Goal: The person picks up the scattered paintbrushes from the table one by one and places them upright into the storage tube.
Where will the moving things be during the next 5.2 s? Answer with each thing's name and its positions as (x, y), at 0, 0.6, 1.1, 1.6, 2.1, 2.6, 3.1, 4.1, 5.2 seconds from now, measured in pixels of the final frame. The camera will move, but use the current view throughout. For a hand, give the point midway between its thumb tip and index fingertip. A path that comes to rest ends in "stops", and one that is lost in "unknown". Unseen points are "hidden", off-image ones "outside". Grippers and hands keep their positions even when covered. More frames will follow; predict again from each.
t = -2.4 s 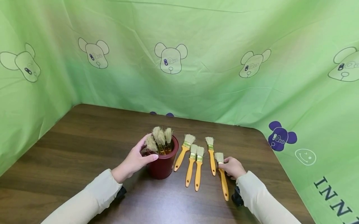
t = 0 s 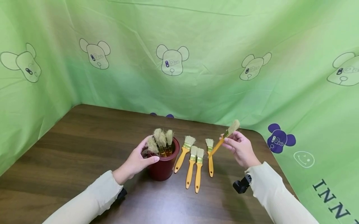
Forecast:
yellow-handled paintbrush: (223, 139) (203, 122) (178, 134) (168, 146) stops
yellow-handled paintbrush: (210, 157) (210, 157) (210, 157) (210, 157) (210, 157) (210, 157) (210, 159) (228, 172) (224, 168)
right hand: (235, 137) (215, 121) (189, 129) (186, 140) (212, 134) (221, 159) (222, 171) (247, 176) (230, 168)

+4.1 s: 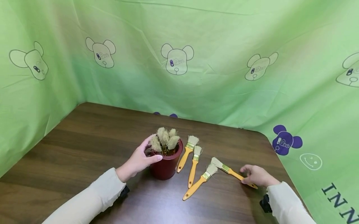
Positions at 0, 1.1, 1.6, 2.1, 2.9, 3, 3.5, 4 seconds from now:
yellow-handled paintbrush: (233, 173) (229, 168) (228, 164) (227, 150) (216, 130) (212, 128) (194, 130) (186, 133)
right hand: (251, 177) (233, 169) (235, 165) (236, 146) (232, 125) (229, 124) (209, 124) (199, 128)

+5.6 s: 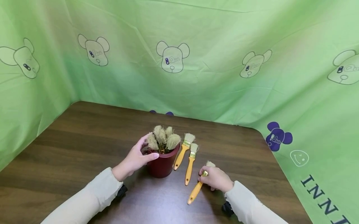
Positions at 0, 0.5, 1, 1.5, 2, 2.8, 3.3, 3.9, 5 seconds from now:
yellow-handled paintbrush: (201, 182) (218, 174) (216, 172) (215, 172) (215, 170) (213, 135) (205, 125) (184, 123) (162, 142)
right hand: (209, 179) (228, 176) (221, 170) (219, 172) (219, 168) (222, 131) (218, 119) (197, 118) (174, 136)

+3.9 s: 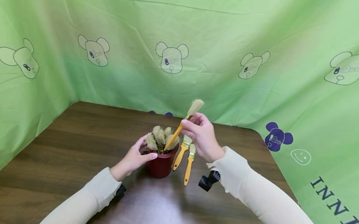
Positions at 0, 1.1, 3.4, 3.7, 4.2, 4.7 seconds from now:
yellow-handled paintbrush: (183, 124) (161, 142) (162, 145) stops
yellow-handled paintbrush: (189, 164) (189, 164) (216, 167) (216, 166) (214, 165) (212, 164)
right hand: (195, 120) (173, 137) (228, 167) (224, 163) (220, 165) (218, 163)

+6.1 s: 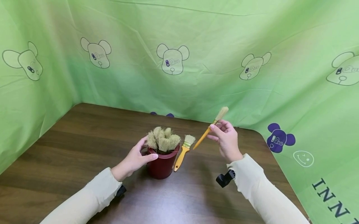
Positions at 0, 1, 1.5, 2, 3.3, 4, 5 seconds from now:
yellow-handled paintbrush: (210, 128) (186, 131) (182, 136) (178, 140) (173, 141) stops
wide yellow-handled paintbrush: (184, 152) (184, 152) (184, 152) (184, 152) (183, 152) (187, 154) (203, 164)
right hand: (223, 124) (201, 128) (194, 134) (188, 140) (192, 156) (196, 159) (210, 159)

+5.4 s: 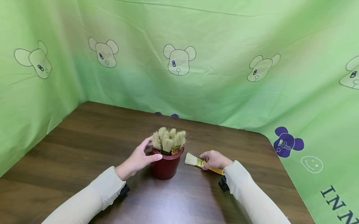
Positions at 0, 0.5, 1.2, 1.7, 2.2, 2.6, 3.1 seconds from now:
wide yellow-handled paintbrush: (207, 166) (206, 165) (205, 163) (206, 158) (211, 150) (209, 137) hidden
right hand: (211, 164) (208, 165) (209, 162) (210, 158) (214, 144) (219, 129) unknown

